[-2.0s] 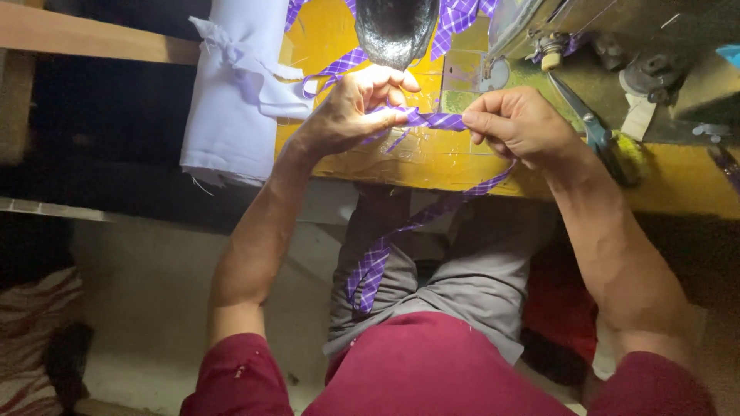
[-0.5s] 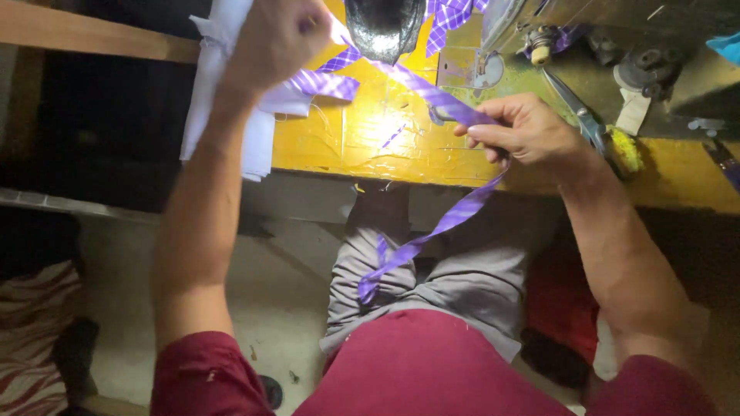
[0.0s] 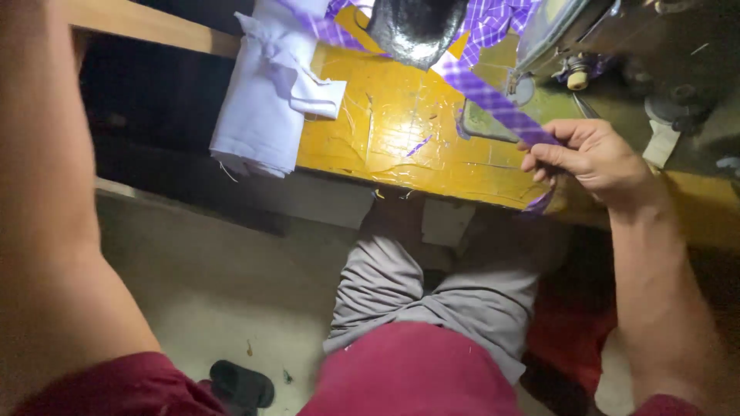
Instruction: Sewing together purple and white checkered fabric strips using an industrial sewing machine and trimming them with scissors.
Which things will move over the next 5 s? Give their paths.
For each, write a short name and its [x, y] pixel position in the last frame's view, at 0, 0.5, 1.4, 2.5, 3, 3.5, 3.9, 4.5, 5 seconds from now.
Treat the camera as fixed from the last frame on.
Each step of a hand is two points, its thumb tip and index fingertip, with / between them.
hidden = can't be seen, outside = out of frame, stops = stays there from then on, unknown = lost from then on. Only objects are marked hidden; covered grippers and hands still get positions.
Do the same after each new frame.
long purple checkered fabric strip: [462, 79] [378, 86] [386, 98] [413, 102] [423, 109] [372, 69] [375, 79] stops
purple checkered fabric strip: hidden hidden hidden hidden hidden [478, 32] [476, 116] [460, 151] [457, 223]
right hand: [530, 152]/[520, 151] [501, 135]/[494, 141] [485, 138]/[485, 132] [510, 139]/[512, 121] [496, 153]/[474, 143] [500, 153]/[482, 147] [488, 156]/[467, 173] [461, 267]/[464, 278] [511, 367]/[512, 373]

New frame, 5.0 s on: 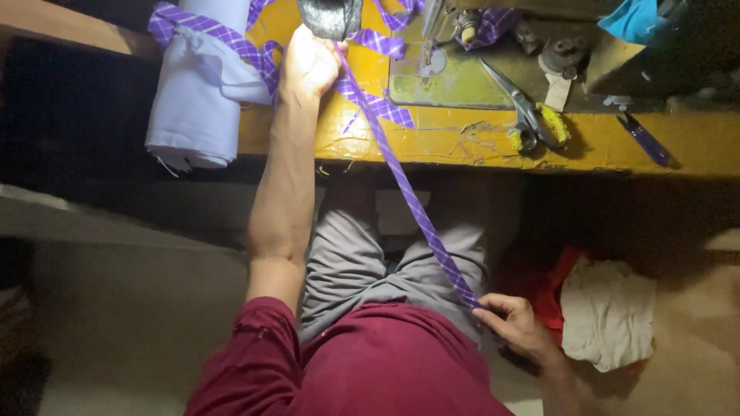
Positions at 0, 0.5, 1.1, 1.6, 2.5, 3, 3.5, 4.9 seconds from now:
long purple checkered fabric strip: [269, 67] [269, 67] [269, 67] [269, 67] [378, 19] [375, 31] stops
purple checkered fabric strip: [402, 183] [402, 260] [409, 256] [400, 224] [403, 200] [401, 195] [393, 190] [395, 205]
left hand: [318, 15]/[334, 3] [399, 194]/[408, 194] [350, 137]/[350, 136] [359, 122]/[354, 119] [384, 62]/[371, 27] [423, 113]/[420, 106] [416, 105]/[417, 105] [413, 103]/[408, 92]
right hand: [474, 311]/[476, 316] [468, 261]/[454, 260] [443, 213]/[440, 215] [405, 130]/[406, 116] [429, 104]/[423, 86] [433, 108]/[433, 81] [424, 116]/[430, 101] [428, 81]/[429, 83]

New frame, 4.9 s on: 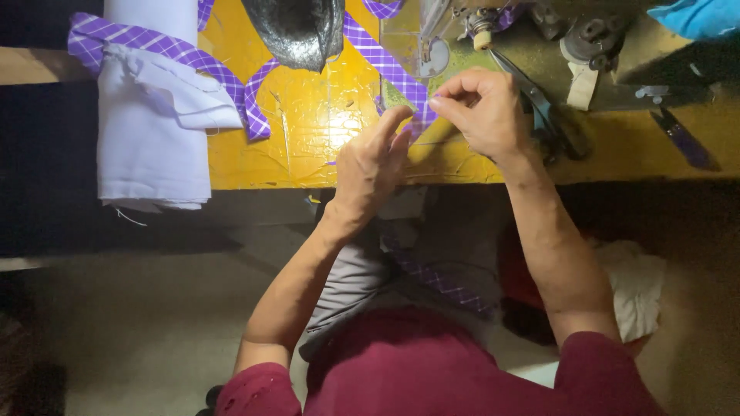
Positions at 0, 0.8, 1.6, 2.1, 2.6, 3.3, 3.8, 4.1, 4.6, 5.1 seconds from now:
long purple checkered fabric strip: [368, 47] [366, 41] [369, 41] [370, 43] [371, 39] [377, 16] stops
purple checkered fabric strip: [402, 257] [388, 233] [388, 231] [387, 232] [388, 228] [388, 206] [387, 200] [387, 200] [375, 199] [373, 201]
left hand: [416, 132]/[409, 119] [402, 115]/[411, 96] [396, 118]/[416, 94] [396, 119]/[415, 95] [393, 109]/[415, 99] [402, 93]/[425, 68] [399, 82]/[423, 58] stops
right hand: [431, 101]/[434, 103] [422, 84]/[426, 83] [422, 84]/[425, 83] [445, 82]/[435, 83] [441, 104]/[421, 103] [448, 76]/[429, 72] [449, 69]/[430, 67] [448, 70]/[431, 66] [455, 73]/[432, 68] [660, 76]/[675, 61]

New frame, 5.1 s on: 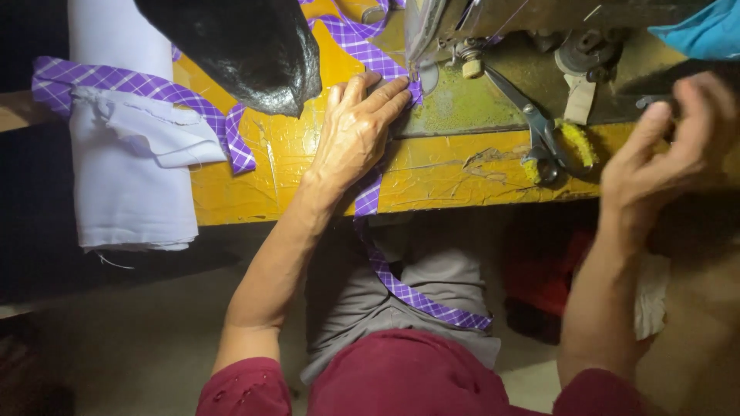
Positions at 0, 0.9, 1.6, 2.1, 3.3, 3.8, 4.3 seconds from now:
long purple checkered fabric strip: [361, 47] [359, 52] [360, 46] [359, 38] [337, 13] [340, 16] [246, 108]
purple checkered fabric strip: [365, 235] [367, 236] [369, 236] [372, 230] [383, 201] [385, 199] [382, 206]
left hand: [385, 107]/[408, 87] [381, 112]/[407, 88] [384, 102]/[406, 79] [377, 91]/[403, 67] [409, 47]/[396, 51] [405, 39]/[399, 54] [348, 10]/[341, 22]
right hand: [663, 107]/[678, 91] [677, 119]/[725, 81] [683, 120]/[725, 81] [685, 125]/[724, 83] unknown

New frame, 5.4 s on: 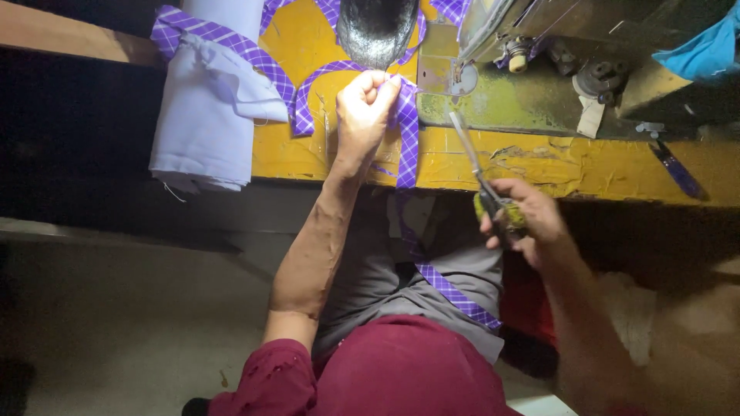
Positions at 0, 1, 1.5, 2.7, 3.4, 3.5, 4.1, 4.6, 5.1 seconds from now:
purple checkered fabric strip: [404, 208] [401, 208] [402, 210] [403, 216] [404, 223] [404, 224] [405, 225] [405, 225] [430, 217]
scissors with yellow-wrapped handles: [486, 191] [437, 167] [454, 172] [463, 174] [480, 183] [482, 183] [480, 182] [534, 142] [548, 152]
left hand: [396, 77]/[398, 93] [394, 81]/[401, 93] [403, 94]/[408, 102] [422, 117]/[420, 129] [425, 141]/[421, 137] [425, 143]/[423, 137] [423, 151]/[422, 144] [409, 134]/[416, 131] [403, 126]/[411, 116]
right hand: [500, 212]/[483, 192] [442, 184]/[437, 156] [476, 189]/[456, 165] [482, 202]/[471, 164] [506, 219]/[489, 182] [506, 219]/[489, 182] [510, 217]/[488, 181] [532, 169]/[538, 146] [407, 160]/[429, 117]

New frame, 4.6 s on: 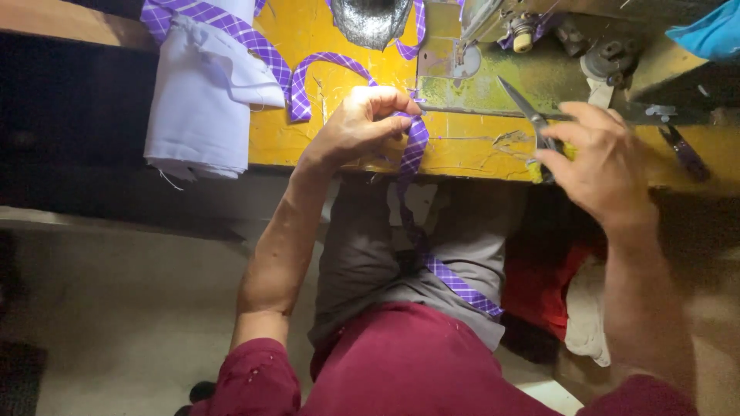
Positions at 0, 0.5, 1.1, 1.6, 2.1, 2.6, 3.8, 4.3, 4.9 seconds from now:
long purple checkered fabric strip: [321, 57] [324, 57] [306, 70] [243, 72] [182, 34] [240, 70] [274, 101] [257, 71] [257, 71]
purple checkered fabric strip: [406, 214] [431, 206] [471, 197] [468, 122] [388, 97] [417, 164] [379, 83] [427, 102] [427, 102]
purple checkered fabric strip: hidden [413, 51] [413, 51] [413, 51] [413, 51] [413, 51] [413, 51] [422, 37] [430, 96]
scissors with yellow-wrapped handles: [541, 127] [562, 133] stops
left hand: [410, 120]/[417, 116] [404, 112]/[413, 100] [381, 90]/[385, 89] [247, 2]/outside [295, 72]/[266, 38] [431, 172]/[435, 159] [292, 27]/[278, 32] [355, 51]/[403, 18] [445, 192]/[458, 185]
right hand: [538, 155]/[545, 131] [409, 147]/[431, 102] [441, 147]/[448, 161] [490, 142]/[483, 149] [481, 132]/[476, 145] [462, 193]/[451, 204] [465, 109]/[471, 100] [441, 170]/[456, 156] [449, 111]/[432, 121]

